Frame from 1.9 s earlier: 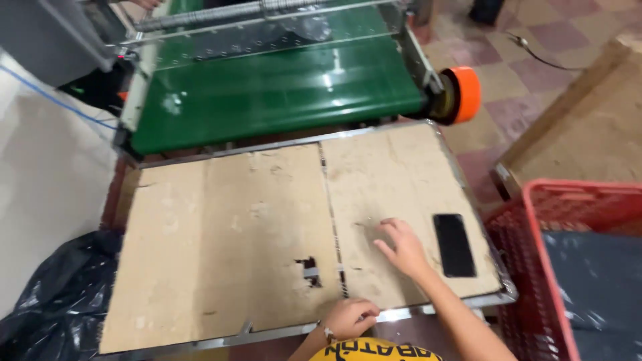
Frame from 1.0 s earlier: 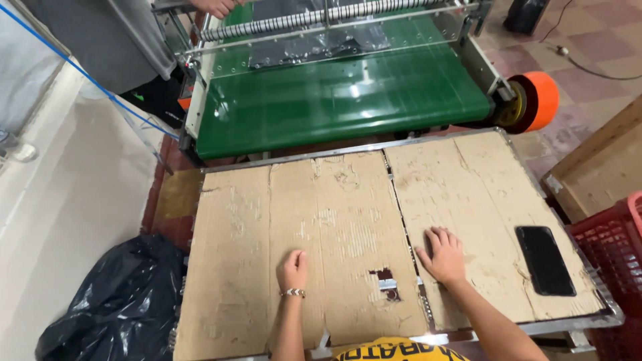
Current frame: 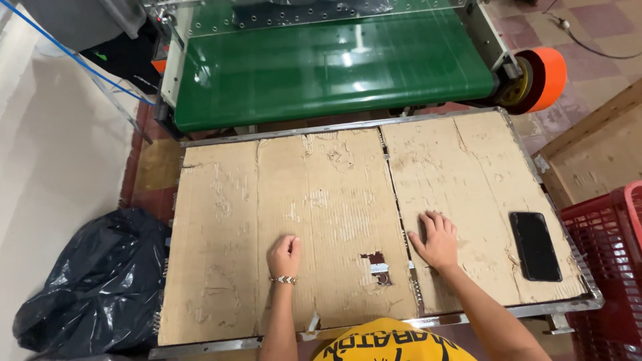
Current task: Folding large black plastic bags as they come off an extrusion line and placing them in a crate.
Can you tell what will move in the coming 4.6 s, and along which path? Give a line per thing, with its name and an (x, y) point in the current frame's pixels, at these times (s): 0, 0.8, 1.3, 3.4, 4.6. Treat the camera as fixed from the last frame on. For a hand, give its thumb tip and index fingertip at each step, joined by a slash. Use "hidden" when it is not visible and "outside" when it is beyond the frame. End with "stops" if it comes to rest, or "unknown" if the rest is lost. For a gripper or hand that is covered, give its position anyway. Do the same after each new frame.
large black plastic bag: (311, 12) (311, 12) hidden (320, 177) (340, 205)
left hand: (296, 238)/(296, 241) (296, 238)/(296, 240) (321, 179)/(320, 181) (241, 97)/(228, 83) (296, 253)/(285, 242)
right hand: (409, 234)/(420, 215) (408, 234)/(420, 215) (409, 236)/(422, 216) (484, 189)/(492, 193) (418, 248)/(423, 237)

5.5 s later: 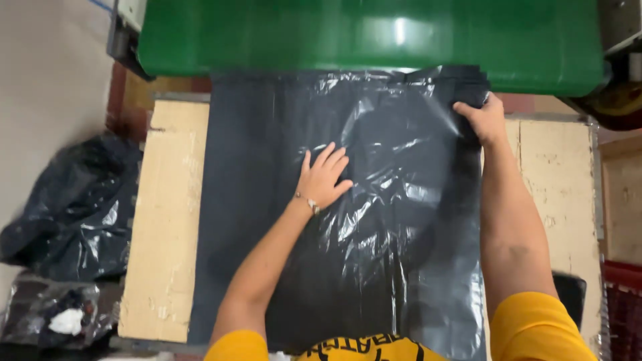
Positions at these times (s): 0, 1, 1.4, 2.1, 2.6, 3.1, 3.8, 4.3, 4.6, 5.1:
large black plastic bag: (341, 206) (338, 243) (336, 244) (322, 252) (334, 254) (340, 254) (354, 256) (357, 253) (358, 256) (402, 251)
left hand: (351, 185)/(346, 161) (202, 220)/(198, 171) (305, 185)/(295, 154) (187, 185)/(191, 187) (228, 286)/(233, 279) (269, 299)/(265, 278) (344, 244)/(342, 217) (259, 281)/(238, 247) (277, 322)/(273, 315) (316, 222)/(315, 226)
right hand: (455, 107)/(467, 97) (473, 201)/(467, 196) (379, 187)/(385, 156) (532, 209)/(535, 217) (458, 310)/(451, 287) (412, 312)/(422, 305) (337, 247)/(358, 210) (411, 245)/(446, 222) (291, 321)/(291, 296) (403, 316)/(388, 304)

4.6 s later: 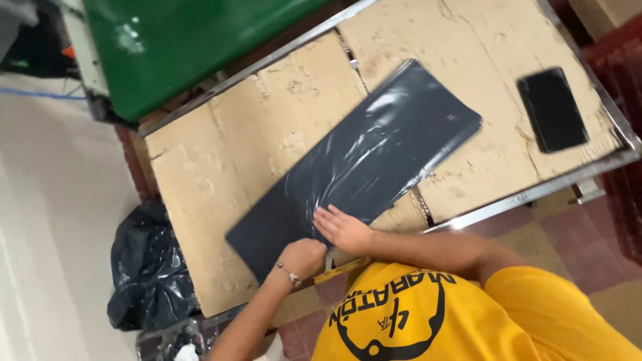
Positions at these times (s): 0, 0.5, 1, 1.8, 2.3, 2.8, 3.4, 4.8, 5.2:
large black plastic bag: (356, 168) (401, 148) (411, 150) (522, 164) outside outside outside outside hidden
left hand: (321, 256)/(315, 252) (316, 167)/(320, 173) (339, 166)/(333, 173) (449, 140)/(442, 130) outside outside outside (464, 193)/(467, 196) (377, 232)/(376, 232)
right hand: (325, 243)/(313, 222) (416, 194)/(403, 194) (422, 197)/(417, 197) (518, 164)/(573, 121) unknown

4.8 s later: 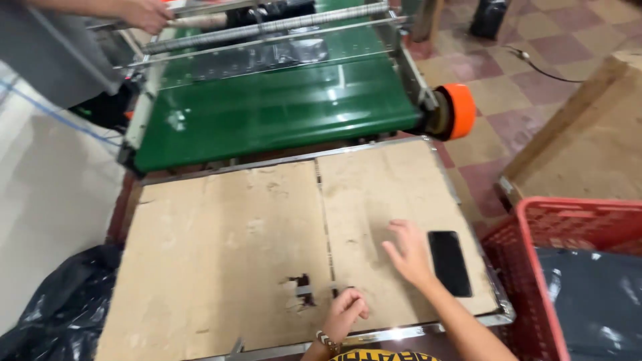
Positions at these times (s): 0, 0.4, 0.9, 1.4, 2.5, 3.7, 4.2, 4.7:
left hand: (362, 301)/(365, 305) (289, 322)/(288, 322) (244, 254)/(244, 251) (247, 256)/(246, 258) (245, 257)/(244, 259) (246, 257)/(245, 259) (246, 257)/(245, 259) (252, 216)/(254, 217)
right hand: (385, 242)/(388, 229) (324, 252)/(337, 231) (327, 251)/(337, 233) (322, 243)/(336, 227) stops

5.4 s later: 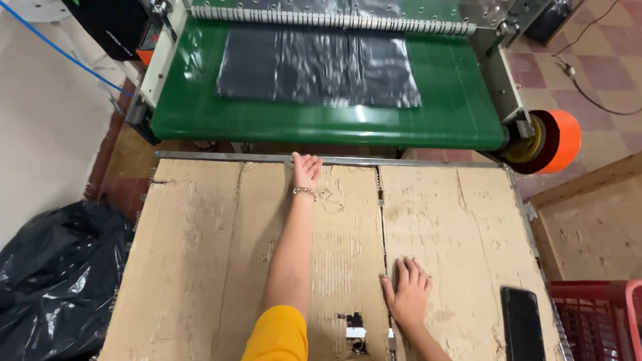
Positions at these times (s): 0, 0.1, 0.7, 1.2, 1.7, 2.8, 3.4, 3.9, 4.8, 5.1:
large black plastic bag: (319, 66) (319, 66) (316, 207) outside (327, 226) (325, 270) (340, 239) (338, 213) (313, 244) (305, 243)
left hand: (292, 152)/(310, 155) (286, 152)/(304, 150) (275, 273)/(282, 273) outside (229, 219)/(209, 202) (330, 359)/(334, 331) (278, 247)/(265, 221) (322, 214)/(318, 189) (174, 183)/(194, 180) (190, 207)/(190, 189)
right hand: (383, 277)/(399, 260) (384, 277)/(399, 260) (412, 264)/(426, 246) outside (434, 236)/(440, 234) outside/(325, 325) (377, 251)/(390, 223) (397, 167)/(418, 153) (428, 224)/(426, 220) (449, 219)/(431, 216)

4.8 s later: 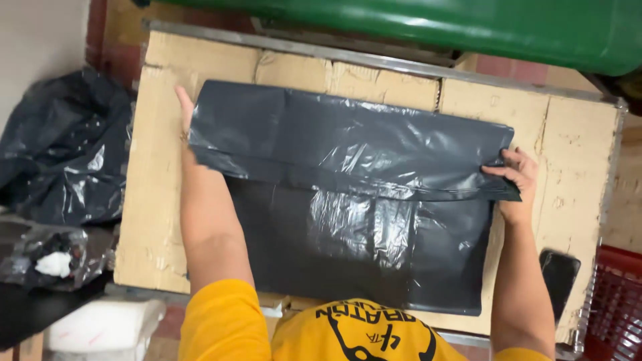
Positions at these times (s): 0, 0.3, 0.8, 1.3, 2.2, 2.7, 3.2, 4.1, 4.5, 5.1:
large black plastic bag: (351, 196) (348, 191) (340, 187) (330, 204) (346, 217) (352, 219) (358, 213) (420, 228) (404, 217) outside
left hand: (181, 69)/(207, 66) (203, 103)/(202, 80) (285, 107)/(279, 80) (186, 111)/(189, 114) (326, 246)/(315, 212) (359, 213)/(348, 176) (270, 246)/(273, 231) (343, 210)/(333, 211) (387, 191)/(375, 169) outside
right hand: (488, 171)/(487, 166) (514, 167)/(492, 159) (424, 136)/(438, 103) (554, 176)/(553, 178) (346, 256)/(363, 218) (351, 208)/(375, 176) (318, 262)/(329, 224) (401, 286)/(396, 279) (428, 305)/(427, 297) outside

